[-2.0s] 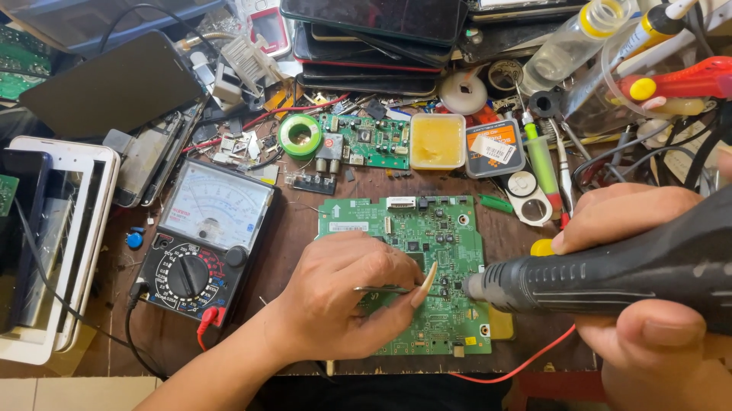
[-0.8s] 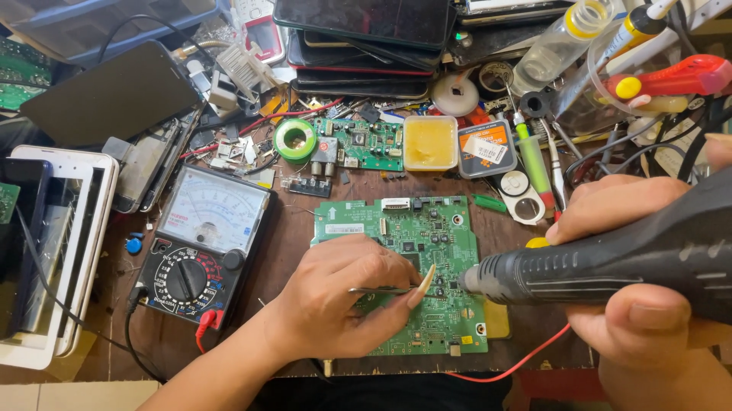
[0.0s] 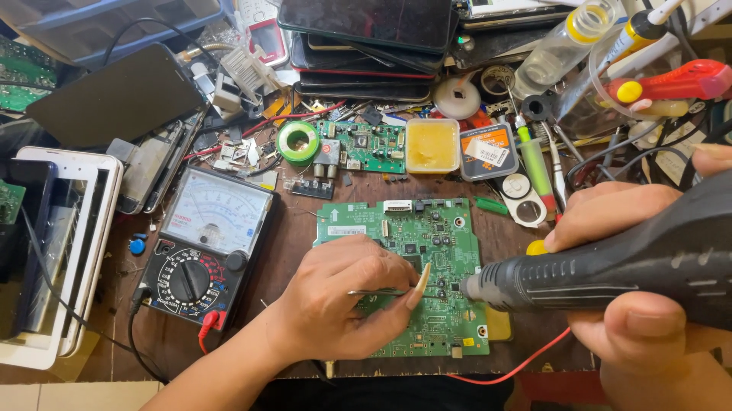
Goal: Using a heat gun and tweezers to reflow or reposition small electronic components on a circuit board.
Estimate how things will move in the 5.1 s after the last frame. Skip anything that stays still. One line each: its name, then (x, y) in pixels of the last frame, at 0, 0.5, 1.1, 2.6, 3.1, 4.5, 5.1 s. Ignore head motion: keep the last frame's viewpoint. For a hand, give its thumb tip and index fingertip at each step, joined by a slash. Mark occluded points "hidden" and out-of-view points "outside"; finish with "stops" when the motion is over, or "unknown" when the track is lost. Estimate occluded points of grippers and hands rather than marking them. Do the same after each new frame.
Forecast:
black heat gun: (618, 269) (615, 267) (605, 267) (633, 258) (631, 255) (629, 274) (617, 264)
metal tweezers: (391, 292) (390, 292) (393, 295) (393, 293) (395, 299) (407, 303) (399, 304)
left hand: (415, 290)/(407, 289) (415, 288)/(405, 290) (417, 291)/(402, 292) (420, 293)/(405, 291) (423, 298)/(408, 298) (434, 303)/(421, 301) (426, 302)/(411, 300)
right hand: (638, 292)/(585, 234) (649, 292)/(578, 233) (659, 289)/(565, 242) (665, 283)/(625, 209) (654, 275)/(638, 180) (683, 306)/(627, 206) (687, 297)/(578, 250)

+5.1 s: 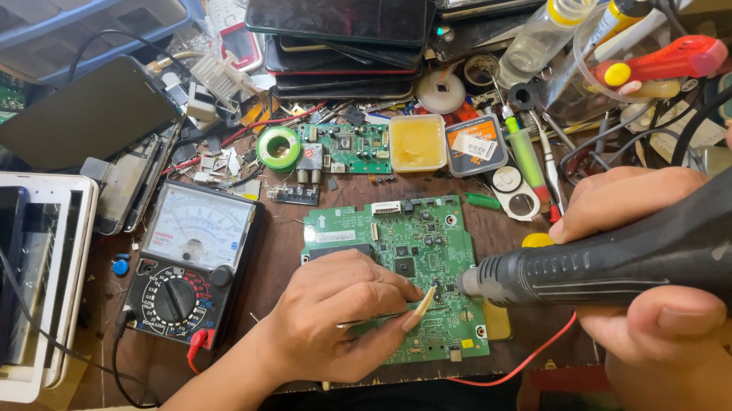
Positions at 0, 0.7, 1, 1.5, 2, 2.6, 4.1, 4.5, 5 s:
black heat gun: (612, 263) (606, 267) (601, 273) (600, 274) (599, 272) (598, 272) (601, 276) (601, 272) (612, 273)
metal tweezers: (387, 316) (372, 314) (379, 318) (382, 317) (382, 317) (384, 315) (373, 305) stops
left hand: (415, 312)/(399, 311) (404, 306)/(387, 308) (410, 314)/(397, 309) (410, 314)/(399, 308) (411, 314)/(402, 307) (412, 315)/(400, 306) (399, 302)/(386, 299) stops
right hand: (688, 301)/(571, 247) (686, 307)/(581, 252) (663, 308)/(556, 244) (659, 311)/(556, 247) (652, 302)/(555, 239) (654, 305)/(555, 241) (644, 296)/(556, 244) (648, 291)/(569, 252) (677, 310)/(632, 184)

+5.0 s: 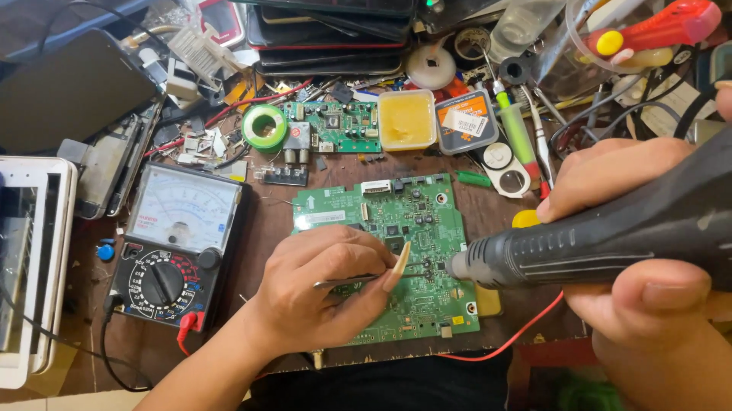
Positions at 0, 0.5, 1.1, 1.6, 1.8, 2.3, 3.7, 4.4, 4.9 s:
black heat gun: (604, 237) (584, 239) (580, 238) (587, 240) (590, 239) (597, 234) (595, 235) (589, 241) (587, 240)
metal tweezers: (366, 277) (369, 274) (371, 278) (381, 289) (385, 290) (385, 290) (382, 287) (388, 287) (389, 286)
left hand: (397, 274)/(380, 273) (399, 269)/(383, 269) (403, 276)/(386, 274) (410, 287)/(398, 280) stops
right hand: (667, 268)/(626, 149) (636, 262)/(614, 269) (621, 251)/(575, 225) (596, 253)/(630, 280) (640, 264)/(626, 276) (635, 236)/(572, 232) (665, 252)/(555, 206) (663, 266)/(564, 215) (642, 252)/(572, 230)

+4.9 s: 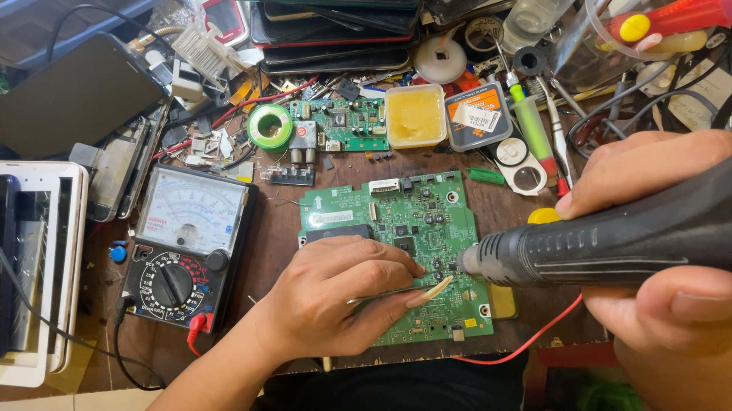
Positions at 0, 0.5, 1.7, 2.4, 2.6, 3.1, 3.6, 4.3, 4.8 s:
black heat gun: (606, 245) (606, 247) (591, 258) (581, 253) (586, 258) (620, 240) (652, 230) stops
metal tweezers: (395, 292) (395, 292) (376, 296) (377, 296) (381, 295) (383, 294) (371, 287) (345, 273) (373, 291)
left hand: (420, 296)/(407, 283) (420, 296)/(408, 282) (408, 291)/(393, 288) (405, 290)/(392, 286) (408, 289)/(393, 286) (414, 292)/(399, 286) (403, 280)/(390, 275) (368, 260)/(352, 257) (398, 282)/(387, 282)
right hand: (669, 261)/(590, 234) (697, 287)/(594, 243) (616, 281)/(569, 235) (592, 270)/(588, 257) (579, 245)/(610, 294) (655, 272)/(561, 221) (642, 264)/(574, 231) (661, 267)/(577, 231) (622, 279)/(570, 234)

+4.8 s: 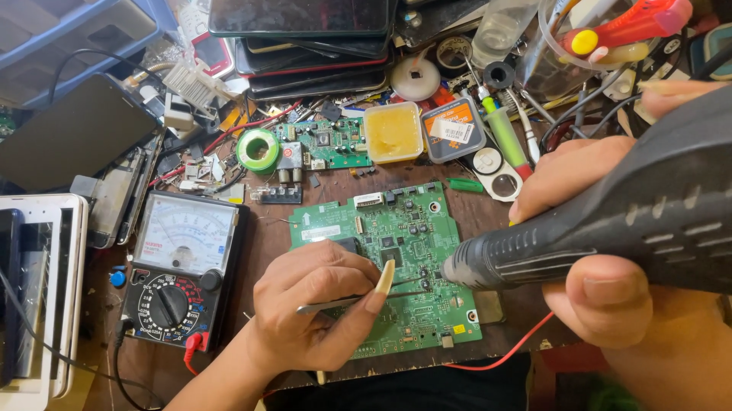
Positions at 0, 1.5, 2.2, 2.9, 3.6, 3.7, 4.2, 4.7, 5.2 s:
black heat gun: (597, 229) (575, 237) (579, 234) (546, 252) (536, 253) (540, 247) (537, 251) stops
metal tweezers: (356, 300) (364, 306) stops
left hand: (378, 291)/(369, 291) (392, 298)/(376, 298) (390, 300)/(377, 298) stops
right hand: (569, 275)/(534, 236) (581, 261)/(532, 233) (594, 263)/(536, 215) (612, 259)/(599, 275) (569, 256)/(590, 286) (585, 251)/(593, 277) (579, 253)/(586, 276) (591, 261)/(587, 280) (612, 271)/(580, 273)

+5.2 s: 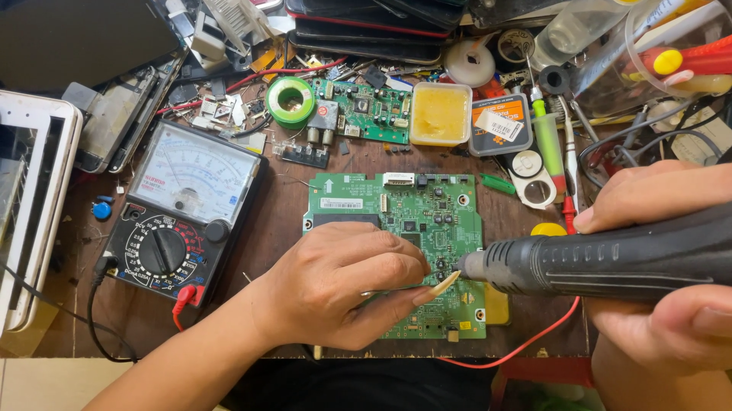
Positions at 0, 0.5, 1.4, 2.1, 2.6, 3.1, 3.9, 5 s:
metal tweezers: (405, 288) (405, 288) (400, 290) (388, 296) (366, 297) (367, 296) (369, 297) (396, 300)
left hand: (426, 291)/(420, 279) (427, 291)/(419, 280) (426, 292)/(417, 281) (415, 293)/(407, 284) (403, 288)/(394, 282) (405, 290)/(393, 281) (407, 292)/(396, 283) (423, 301)/(415, 289)
right hand: (695, 296)/(663, 292) (635, 271)/(675, 315) (619, 281)/(664, 327) (637, 272)/(677, 310) (604, 271)/(678, 325) (634, 280)/(646, 304) (601, 260)/(676, 316) (711, 306)/(627, 248)

